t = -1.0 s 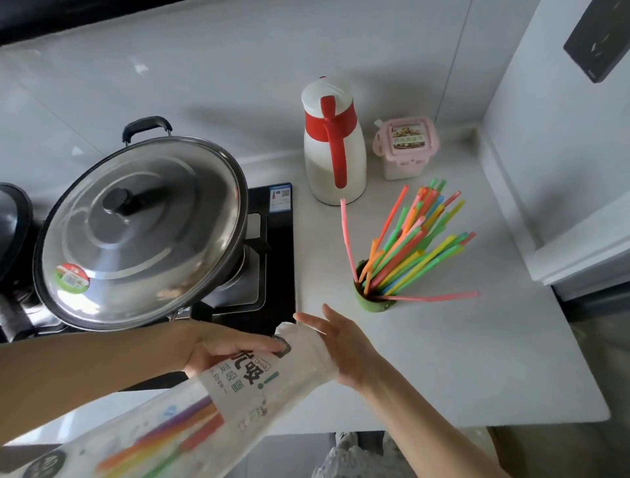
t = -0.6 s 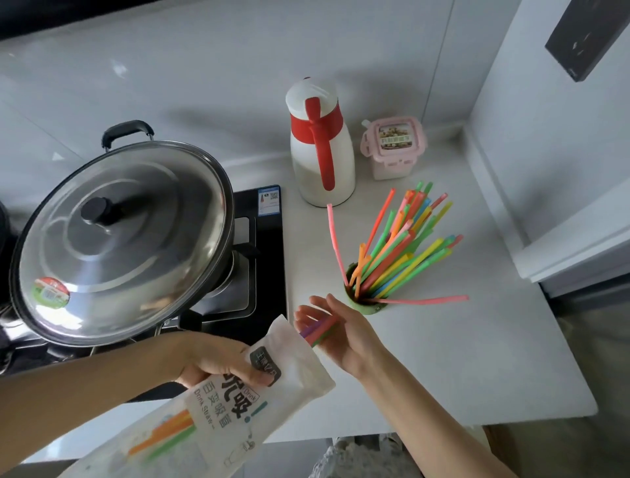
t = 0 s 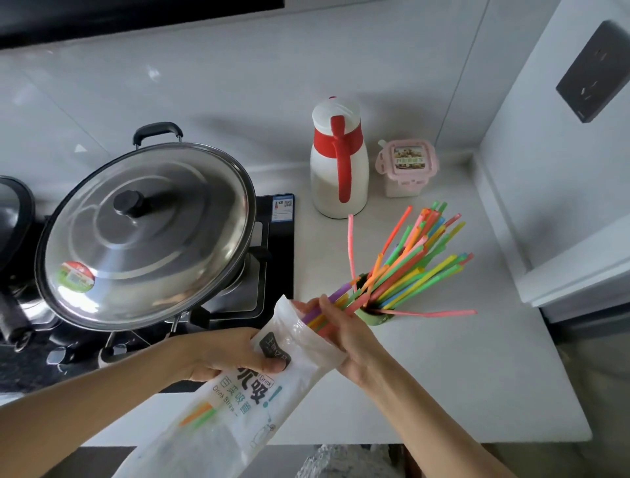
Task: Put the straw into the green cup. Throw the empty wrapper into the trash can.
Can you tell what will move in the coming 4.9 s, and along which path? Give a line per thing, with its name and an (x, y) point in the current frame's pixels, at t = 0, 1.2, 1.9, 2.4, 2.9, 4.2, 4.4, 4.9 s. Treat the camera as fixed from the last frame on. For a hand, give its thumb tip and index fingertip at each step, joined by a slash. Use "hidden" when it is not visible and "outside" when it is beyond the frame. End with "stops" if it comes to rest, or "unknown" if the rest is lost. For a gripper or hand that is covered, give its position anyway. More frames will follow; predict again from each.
white plastic straw wrapper: (228, 404) (224, 391) (272, 362) (290, 376) outside (485, 470) (461, 440) (443, 444)
bunch of colorful straws: (295, 337) (385, 263) (380, 250) (380, 250) (380, 250) hidden hidden hidden
cream trash can swing lid: hidden (443, 453) (443, 453) (443, 453) (443, 453) (443, 453) (443, 453) outside
left hand: (284, 372)/(289, 368) (287, 362)/(286, 345) (298, 328)/(306, 314) (293, 367)/(298, 364) outside/(313, 477) (419, 472)/(410, 475) (419, 449)/(397, 449) (425, 463)/(410, 450)
right hand: (317, 295)/(305, 308) (382, 205)/(389, 227) (317, 308)/(323, 266) (331, 354)/(353, 286) outside/(358, 469) (515, 473)/(513, 470) (488, 445)/(487, 441) (456, 432)/(451, 429)

